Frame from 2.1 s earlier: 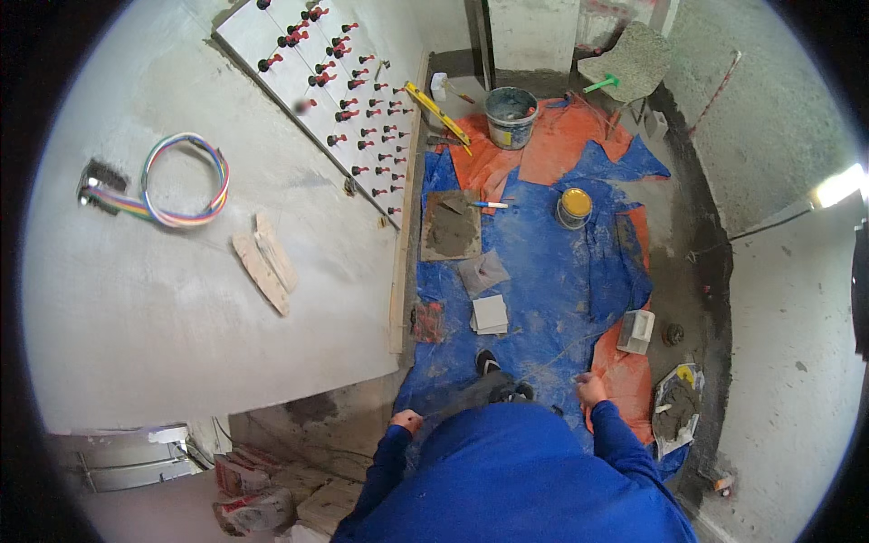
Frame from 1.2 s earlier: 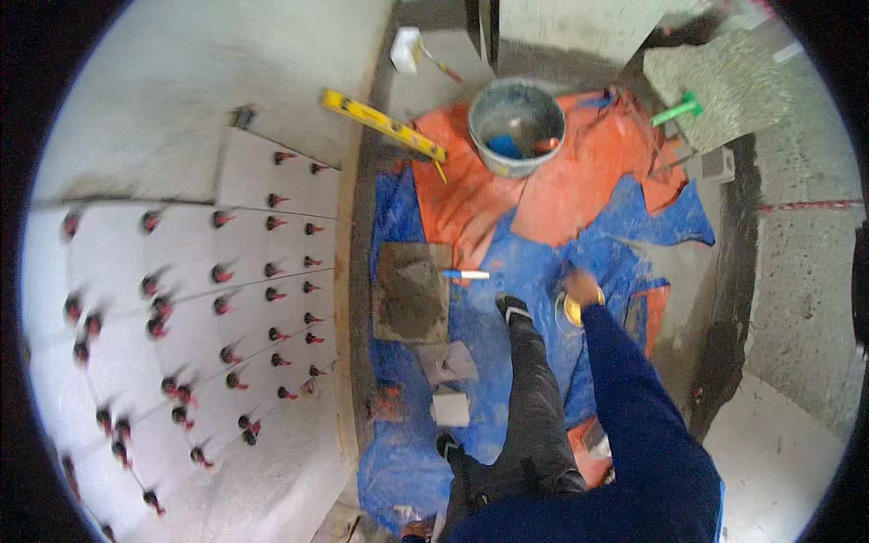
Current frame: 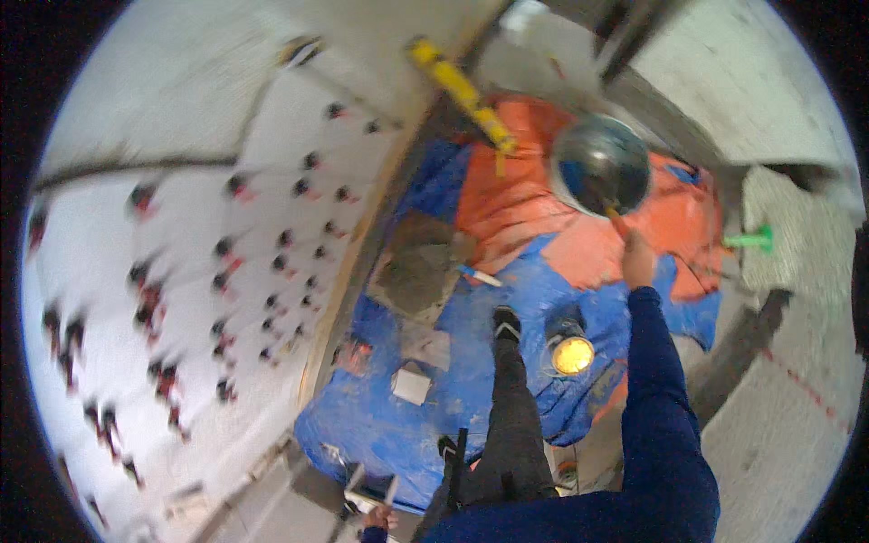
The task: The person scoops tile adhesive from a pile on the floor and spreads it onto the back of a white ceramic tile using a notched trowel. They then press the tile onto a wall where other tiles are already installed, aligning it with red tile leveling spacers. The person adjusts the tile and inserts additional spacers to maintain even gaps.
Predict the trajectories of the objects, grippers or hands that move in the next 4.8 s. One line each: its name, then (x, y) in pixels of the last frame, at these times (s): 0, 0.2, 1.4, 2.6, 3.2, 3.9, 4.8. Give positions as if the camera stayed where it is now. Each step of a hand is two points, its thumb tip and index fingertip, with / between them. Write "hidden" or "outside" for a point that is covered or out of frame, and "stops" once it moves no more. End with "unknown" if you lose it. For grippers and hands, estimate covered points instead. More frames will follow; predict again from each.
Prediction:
large trowel with orange and yellow handle: (607, 205) (637, 209) (266, 453) (249, 346) (242, 352) (247, 346) (207, 424)
left hand: (389, 505)/(391, 501) (397, 494)/(397, 493) (304, 491)/(307, 487) (236, 395)/(239, 394) (240, 395)/(245, 394) (236, 396)/(240, 395) (266, 472)/(269, 469)
right hand: (632, 234)/(631, 225) (653, 239)/(648, 225) (283, 457)/(284, 449) (261, 354)/(266, 348) (260, 361)/(256, 350) (262, 355)/(263, 353) (224, 429)/(225, 427)

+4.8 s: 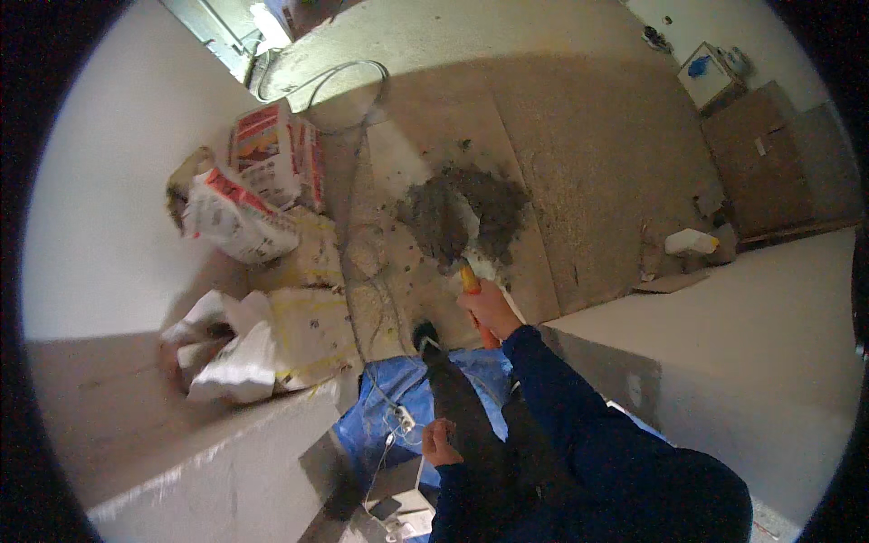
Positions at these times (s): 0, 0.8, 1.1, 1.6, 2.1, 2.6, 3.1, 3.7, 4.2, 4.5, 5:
large trowel with orange and yellow handle: (460, 258) (610, 493) (681, 454) (697, 382) (690, 348) (608, 450) (546, 445) (523, 332) (543, 277) (514, 239) (496, 236)
left hand: (442, 423)/(444, 421) (489, 493)/(485, 484) (702, 519)/(707, 506) (781, 399)/(808, 408) (774, 374)/(807, 382) (732, 419)/(759, 406) (489, 489)/(490, 479) (386, 435)/(381, 427) (484, 309)/(483, 310) (468, 268)/(470, 275) (456, 266)/(459, 270)
right hand: (459, 297)/(465, 297) (592, 526)/(589, 525) (663, 478)/(661, 476) (687, 398)/(688, 397) (680, 363)/(681, 360) (599, 466)/(594, 469) (548, 477)/(549, 471) (517, 355)/(518, 361) (532, 296)/(538, 300) (508, 256)/(513, 257) (490, 252)/(499, 251)

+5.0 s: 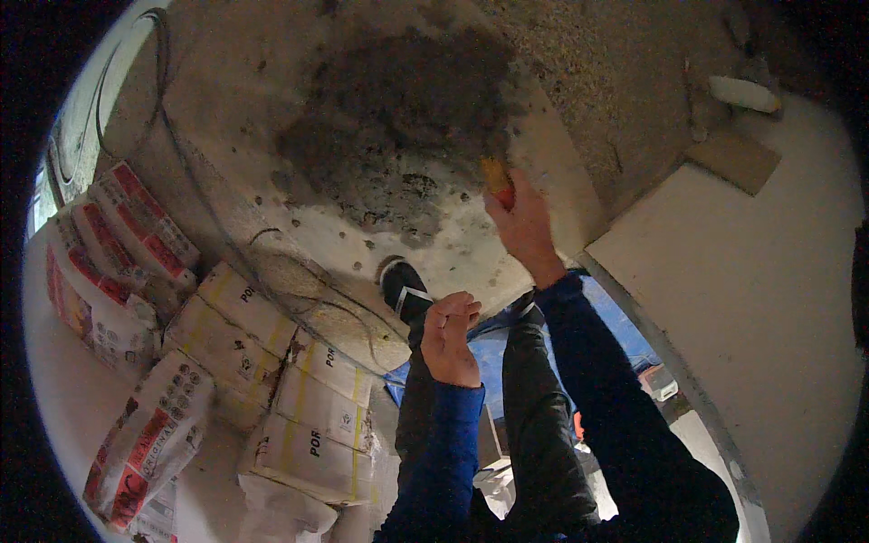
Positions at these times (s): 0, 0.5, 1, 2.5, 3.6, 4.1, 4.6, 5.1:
large trowel with orange and yellow handle: (486, 155) (542, 200) (434, 134) (710, 445) (753, 241) (789, 335) (780, 343) (790, 323)
left hand: (457, 307)/(462, 299) (449, 297)/(463, 288) (419, 305)/(424, 294) (674, 525)/(673, 521) unknown
right hand: (489, 195)/(503, 183) (541, 240)/(548, 235) (445, 167)/(455, 169) (695, 465)/(691, 462) (749, 266)/(745, 256) (777, 366)/(775, 352) (775, 369)/(773, 361) (785, 347)/(782, 334)

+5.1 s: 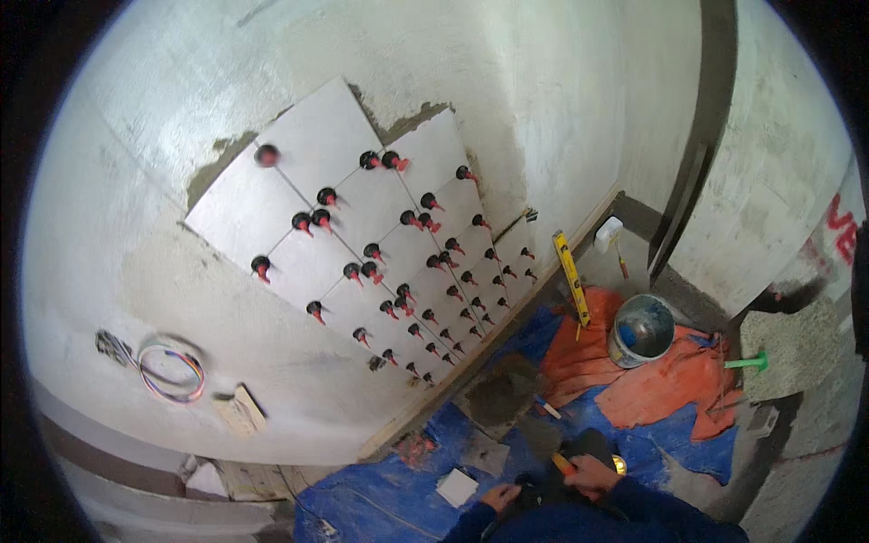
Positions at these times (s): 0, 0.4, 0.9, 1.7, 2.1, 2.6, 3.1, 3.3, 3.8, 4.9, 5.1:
large trowel with orange and yellow handle: (553, 452) (514, 445) (537, 435) (522, 420) (513, 433) (516, 429) (529, 427) (522, 429) (517, 427) (664, 337) hidden
small trowel with blue and white handle: (540, 402) (540, 402) (540, 402) (545, 413) (525, 397) (529, 389) (541, 391) (558, 391) (544, 391) stops
left hand: (517, 490)/(515, 489) (535, 447)/(537, 447) (552, 434)/(555, 438) (532, 421)/(536, 424) (530, 435)/(525, 437) (530, 441)/(515, 437) (542, 440)/(529, 436) (537, 437)/(524, 434) (531, 438)/(515, 433) (583, 421)/(576, 418) (582, 418)/(577, 416)
right hand: (562, 484)/(569, 472) (549, 449)/(551, 445) (558, 408)/(564, 404) (556, 409)/(547, 404) (535, 399)/(528, 390) (540, 392)/(536, 386) (543, 383)/(545, 392) (561, 388)/(564, 390) (550, 393)/(545, 387) (668, 344)/(670, 340) (666, 341)/(667, 338)

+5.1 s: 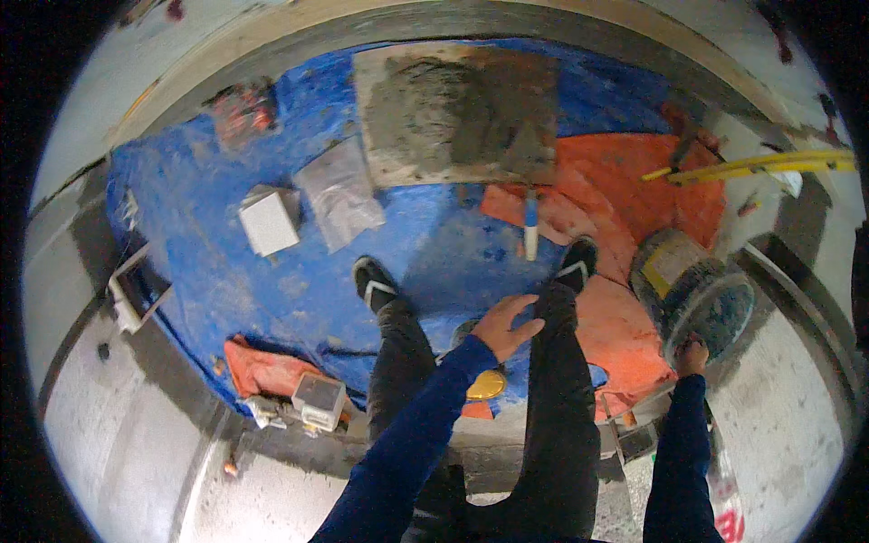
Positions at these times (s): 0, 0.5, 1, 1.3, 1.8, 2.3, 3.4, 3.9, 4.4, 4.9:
white square ceramic tile: (269, 224) (269, 224) (272, 224) (274, 222) (230, 265) (336, 533) hidden hidden hidden hidden
left hand: (535, 326)/(532, 301) (347, 248)/(330, 255) (306, 238)/(285, 228) (283, 196)/(269, 240) (227, 254)/(247, 241) (381, 478)/(385, 400) unknown
right hand: (684, 337)/(686, 333) (576, 339)/(591, 315) (514, 354)/(518, 331) (515, 349)/(516, 329) (504, 372)/(505, 355) outside/(400, 474) unknown

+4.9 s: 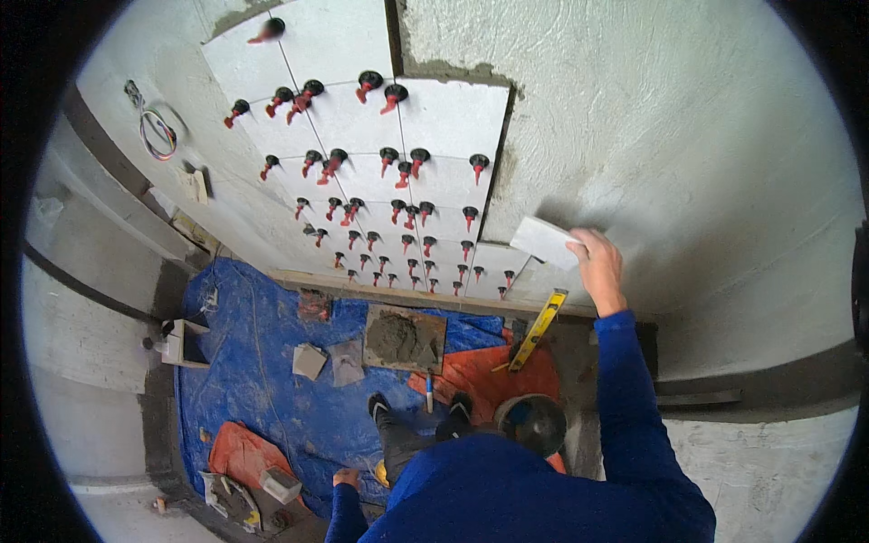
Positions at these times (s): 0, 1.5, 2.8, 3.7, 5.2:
white square ceramic tile: (547, 243) (383, 135) outside outside outside
left hand: (361, 471)/(355, 471) (352, 430)/(348, 435) (214, 178)/(213, 164) (231, 68)/(235, 40) (276, 338)/(271, 340)
right hand: (571, 244)/(574, 235) (442, 94)/(444, 71) unknown

